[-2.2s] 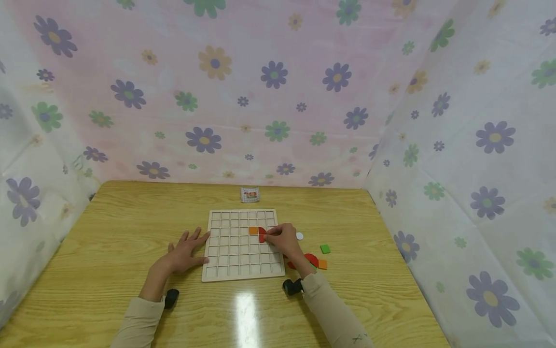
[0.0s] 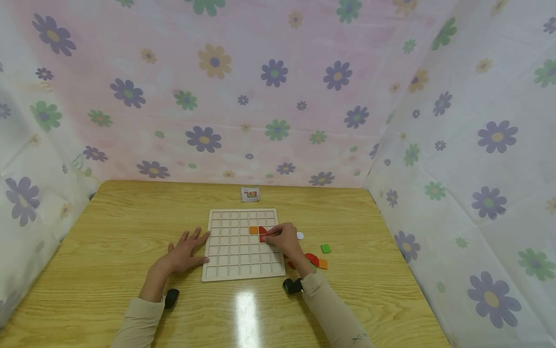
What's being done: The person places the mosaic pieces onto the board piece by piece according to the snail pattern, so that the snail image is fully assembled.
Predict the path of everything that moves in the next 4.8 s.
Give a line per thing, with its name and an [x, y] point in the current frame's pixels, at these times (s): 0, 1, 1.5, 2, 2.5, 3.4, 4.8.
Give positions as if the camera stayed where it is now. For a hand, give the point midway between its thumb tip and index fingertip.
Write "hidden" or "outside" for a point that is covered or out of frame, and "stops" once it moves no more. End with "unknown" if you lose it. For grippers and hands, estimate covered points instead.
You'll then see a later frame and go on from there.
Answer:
right hand: [269, 238] [271, 233] [290, 240] [311, 245] [315, 262] [331, 265] [328, 260]

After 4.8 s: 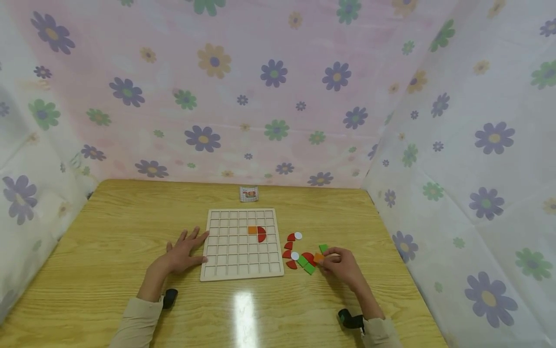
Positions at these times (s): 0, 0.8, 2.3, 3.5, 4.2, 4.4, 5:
orange square mosaic piece: [319, 258] [301, 252] [263, 249] [253, 238] stops
right hand: [327, 260] [309, 254] [270, 248] [261, 237] stops

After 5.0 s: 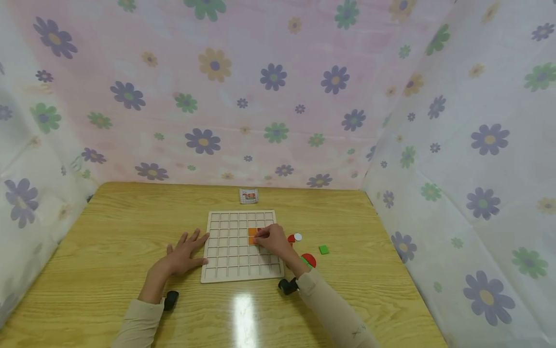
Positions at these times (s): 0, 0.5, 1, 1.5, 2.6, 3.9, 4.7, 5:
right hand: [258, 241] [265, 249] [286, 246] [298, 249] [294, 248] [295, 249] [295, 246] [295, 241]

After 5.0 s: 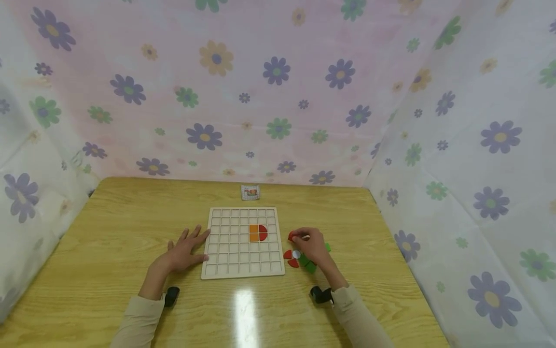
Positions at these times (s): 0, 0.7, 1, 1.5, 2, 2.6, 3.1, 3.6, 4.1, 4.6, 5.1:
red quarter-circle mosaic piece: [293, 238] [283, 235] [277, 235] [268, 235] [258, 234] [251, 230] [247, 228] stops
right hand: [297, 238] [290, 235] [284, 235] [274, 235] [266, 233] [257, 227] [252, 225] stops

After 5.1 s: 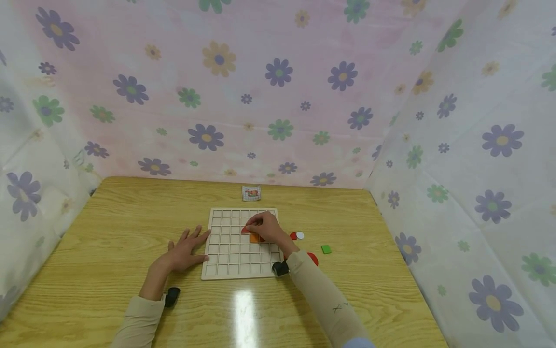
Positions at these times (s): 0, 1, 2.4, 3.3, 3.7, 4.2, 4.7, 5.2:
right hand: [250, 228] [253, 227] [316, 254] [314, 259] [315, 260] [315, 262] stops

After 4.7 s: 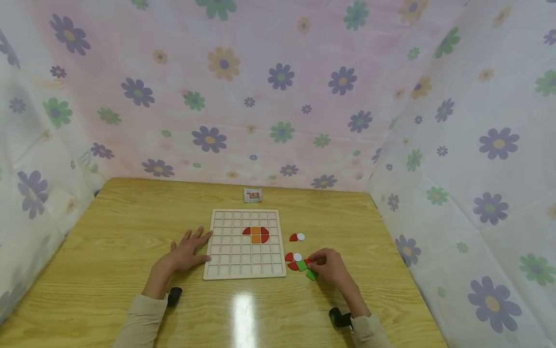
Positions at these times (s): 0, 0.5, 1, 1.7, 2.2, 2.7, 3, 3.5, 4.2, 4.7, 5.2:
red quarter-circle mosaic piece: [308, 262] [311, 259] [312, 249] [305, 249] [297, 250] [285, 253] [279, 252] [269, 251] [260, 244] [255, 240] [250, 238]
right hand: [314, 265] [313, 264] [313, 251] [309, 246] [300, 252] [291, 254] [285, 253] [276, 251] [267, 245] [261, 240] [256, 239]

